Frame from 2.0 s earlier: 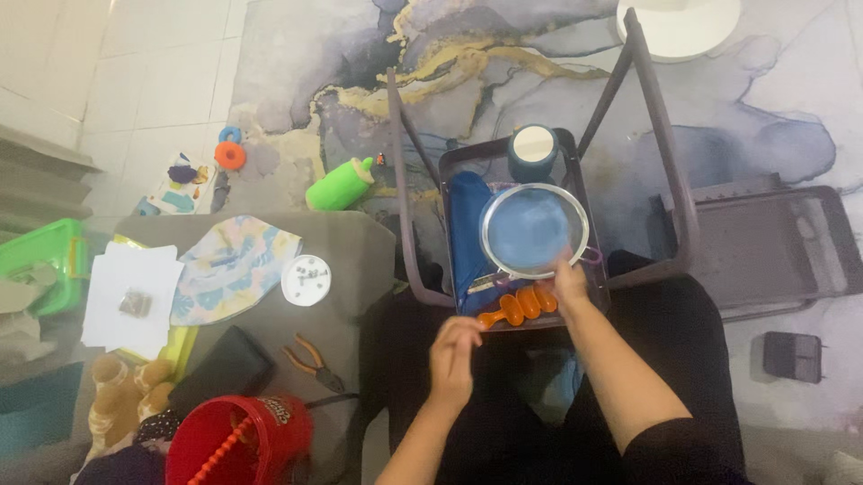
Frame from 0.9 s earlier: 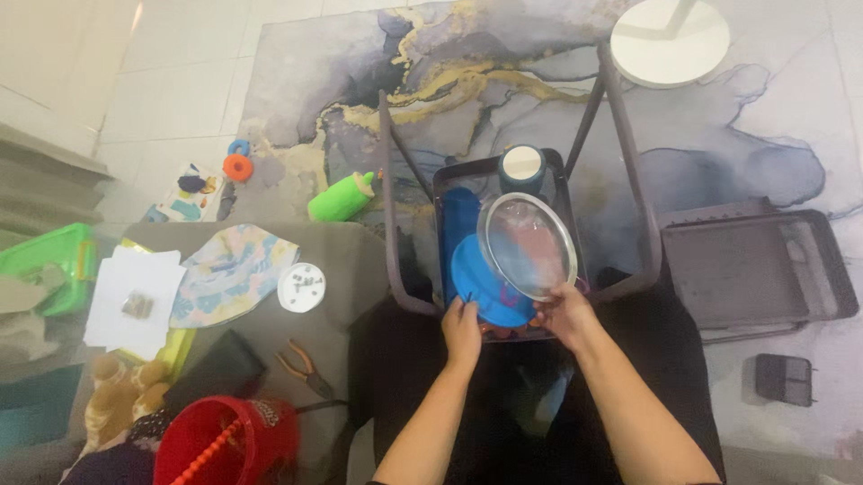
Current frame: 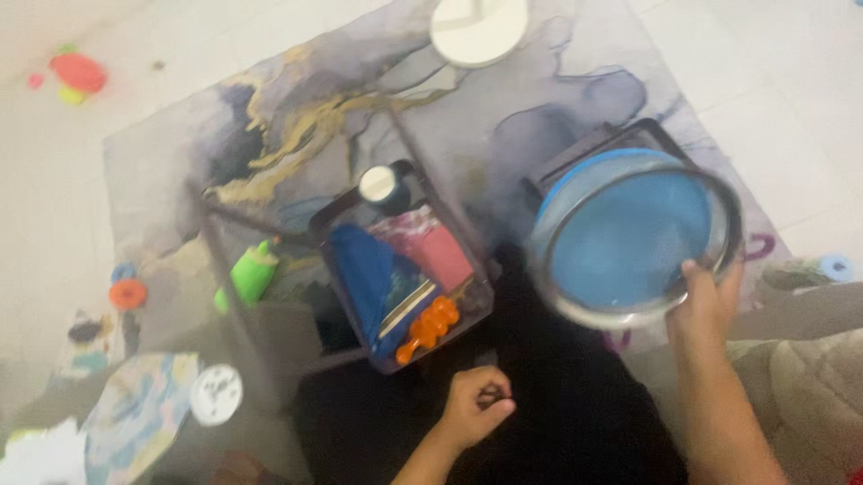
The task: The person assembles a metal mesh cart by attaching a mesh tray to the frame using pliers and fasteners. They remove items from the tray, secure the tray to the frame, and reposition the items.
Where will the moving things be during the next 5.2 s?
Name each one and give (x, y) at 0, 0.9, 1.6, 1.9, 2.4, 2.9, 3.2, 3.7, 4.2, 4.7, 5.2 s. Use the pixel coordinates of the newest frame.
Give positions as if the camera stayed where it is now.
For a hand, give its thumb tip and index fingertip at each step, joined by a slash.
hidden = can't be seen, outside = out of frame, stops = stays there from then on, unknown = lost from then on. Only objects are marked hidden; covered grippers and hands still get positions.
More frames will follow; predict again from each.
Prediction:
round metal strainer: (636, 245) (611, 193) (602, 200) stops
round blue plastic plate: (623, 229) (604, 197) (595, 219) stops
orange rice ball mold: (429, 330) (429, 330) (429, 330) (449, 350) (454, 333) (678, 233) (658, 231) (600, 197) stops
blue cloth bag: (374, 280) (374, 280) (374, 280) (392, 292) (386, 280) (373, 284) (371, 297) (385, 313) (427, 365) (601, 337) (688, 194)
left hand: (512, 402)/(501, 394) (586, 280)/(575, 272) (539, 329)/(518, 337) (413, 355)/(398, 348) (415, 343)/(403, 331) (401, 325)/(397, 319) (385, 333)/(367, 319) (370, 338)/(361, 334) (378, 427)/(366, 431) (483, 400)/(463, 402) (479, 379)/(473, 372)
right hand: (682, 273)/(700, 259) (621, 207)/(627, 214) (616, 298)/(606, 314) (470, 351)/(470, 337) (462, 322)/(462, 309) (723, 225)/(698, 227) (690, 203)/(683, 206) (636, 207)/(638, 204) (521, 393)/(497, 321) (635, 333)/(618, 311) (720, 201)/(709, 190)

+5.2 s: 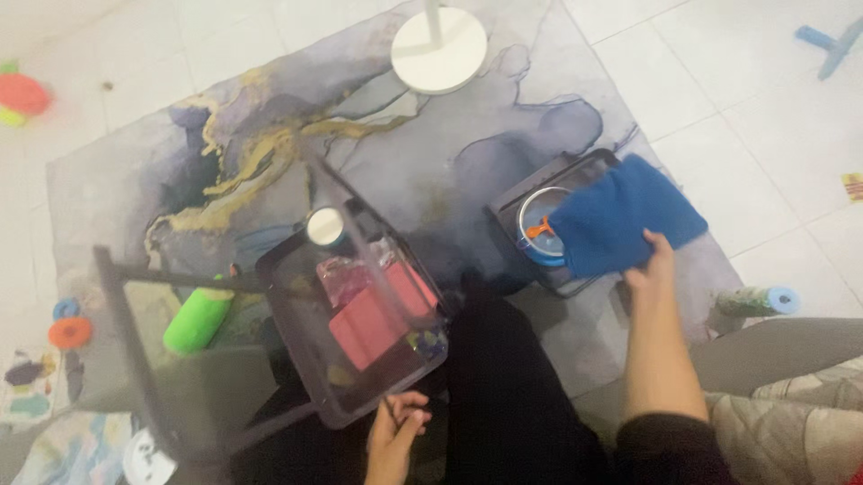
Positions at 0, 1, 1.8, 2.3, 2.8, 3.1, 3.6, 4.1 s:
blue cloth bag: (623, 218) (594, 205) stops
teal cup with white end: (329, 228) (323, 234) (433, 443) (607, 258) (555, 260) (560, 261) (576, 269) (576, 269)
metal mesh cart: (351, 310) (351, 310) (351, 310) (351, 310) (322, 246) (324, 250) (325, 235) (317, 249)
left hand: (415, 414)/(409, 406) (347, 242)/(301, 225) outside/(383, 413) (422, 293)/(362, 263) (171, 348)/(140, 347) (137, 352)/(152, 340) (141, 316)/(116, 328) (151, 308)/(120, 320)
right hand: (646, 230)/(637, 218) (541, 298)/(544, 288) outside/(440, 421) (587, 286)/(649, 262) (539, 267)/(578, 255) (541, 271)/(574, 256) (542, 284)/(579, 263) (475, 269)/(499, 237)

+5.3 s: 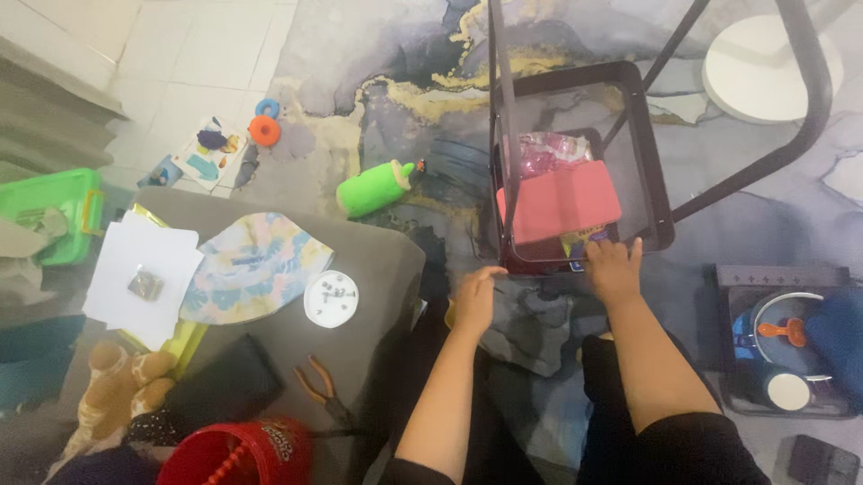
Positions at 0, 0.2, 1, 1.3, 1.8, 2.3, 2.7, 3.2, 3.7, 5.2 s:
left hand: (489, 281)/(500, 272) (505, 281)/(509, 272) (507, 267)/(498, 260) (494, 246)/(499, 245) (494, 241)/(499, 243) (492, 238)/(498, 240) (493, 240)/(499, 241) (491, 238)/(494, 238) (494, 236)/(496, 234) (493, 243)/(497, 242)
right hand: (589, 264)/(591, 249) (578, 271)/(582, 241) (523, 251)/(518, 249) (529, 234)/(528, 229) (535, 232)/(533, 229) (533, 230)/(530, 226) (532, 231)/(530, 227) (532, 230)/(529, 227) (529, 232)/(528, 230) (507, 252)/(519, 241)

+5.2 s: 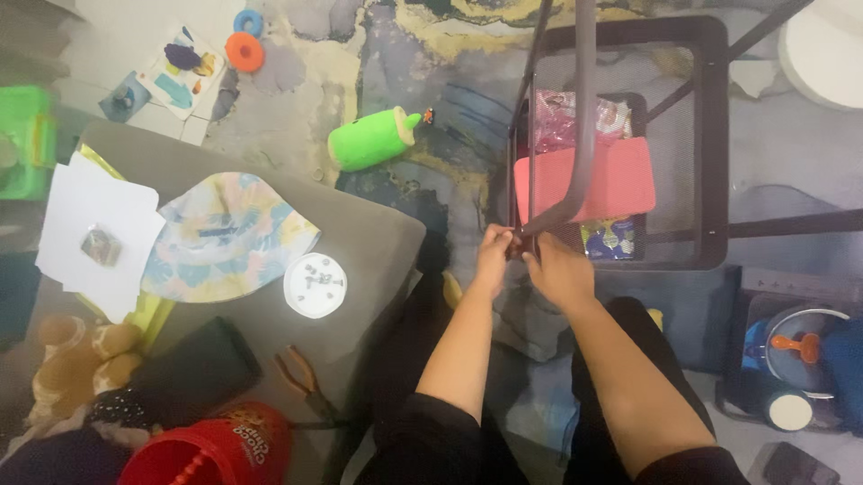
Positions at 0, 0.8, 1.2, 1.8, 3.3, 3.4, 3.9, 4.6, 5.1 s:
metal mesh cart: (622, 145) (622, 145) (622, 145) (622, 145) (606, 94) (608, 84) (602, 107) (609, 98) (609, 98)
orange-handled pliers: (307, 385) (307, 385) (338, 390) (408, 401) (607, 191) (604, 182) (613, 202) (596, 161) (574, 170)
left hand: (508, 234)/(513, 234) (489, 219)/(477, 209) (327, 361)/(287, 354) (413, 431)/(375, 420) (546, 145)/(527, 157) (550, 139)/(527, 155) (559, 173)/(538, 176) (517, 198)/(505, 190) (526, 209)/(516, 198)
right hand: (526, 255)/(542, 244) (529, 260)/(548, 229) (544, 253)/(565, 232) (453, 438)/(441, 390) (595, 204)/(603, 194) (595, 201)/(603, 190) (605, 216)/(608, 207) (585, 163)/(590, 114) (575, 181)/(565, 140)

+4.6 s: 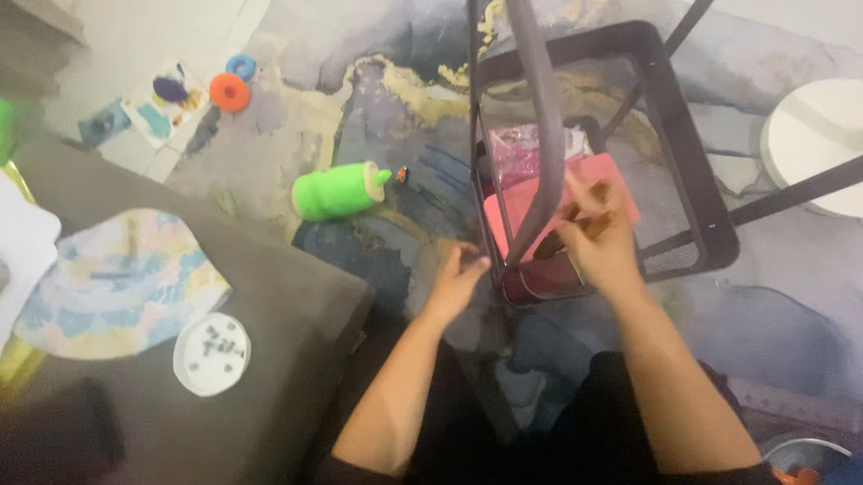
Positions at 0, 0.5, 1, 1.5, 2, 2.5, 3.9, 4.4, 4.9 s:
orange-handled pliers: (572, 232) (547, 239) (531, 238) (525, 250) (529, 250) (526, 251) (530, 253) (529, 255) (527, 242)
left hand: (484, 261)/(474, 250) (493, 275)/(485, 261) (486, 277)/(490, 267) (490, 277)/(495, 265) (491, 276)/(493, 265) (493, 277)/(497, 272) (503, 305)/(495, 303) (488, 295)/(493, 288) (484, 233)/(478, 226)
right hand: (558, 232)/(567, 177) (546, 252)/(537, 202) (524, 262)/(521, 208) (515, 256)/(505, 225) (534, 230)/(530, 208) (533, 225)/(525, 212) (536, 231)/(529, 226) (533, 230)/(529, 228) (522, 236)/(520, 236)

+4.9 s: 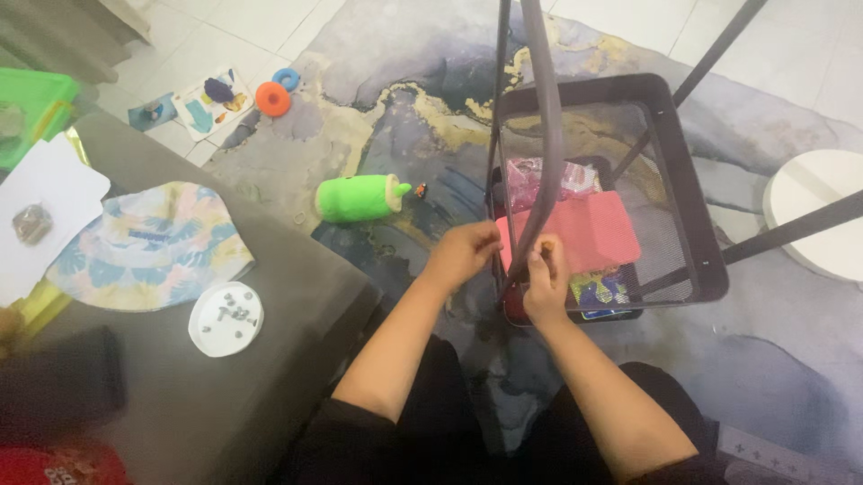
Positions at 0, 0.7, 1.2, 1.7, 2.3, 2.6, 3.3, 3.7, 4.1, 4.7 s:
orange-handled pliers: (538, 259) (540, 256) (538, 257) (545, 259) (535, 271) (532, 270) (544, 259) (562, 255) (587, 221) (608, 246)
left hand: (499, 248)/(494, 241) (499, 262)/(500, 255) (491, 321)/(496, 313) (506, 269)/(503, 265) (498, 297)/(499, 286) (503, 321)/(490, 261) (509, 254)/(506, 262) (504, 263)/(508, 262) (502, 272)/(504, 265) (477, 250)/(480, 225)
right hand: (534, 253)/(532, 253) (536, 249)/(530, 247) (535, 249)/(530, 244) (546, 249)/(542, 241) (542, 252)/(539, 242) (538, 248)/(535, 233) (541, 255)/(544, 249) (579, 240)/(583, 227) (568, 220)/(585, 195) (525, 273)/(518, 263)

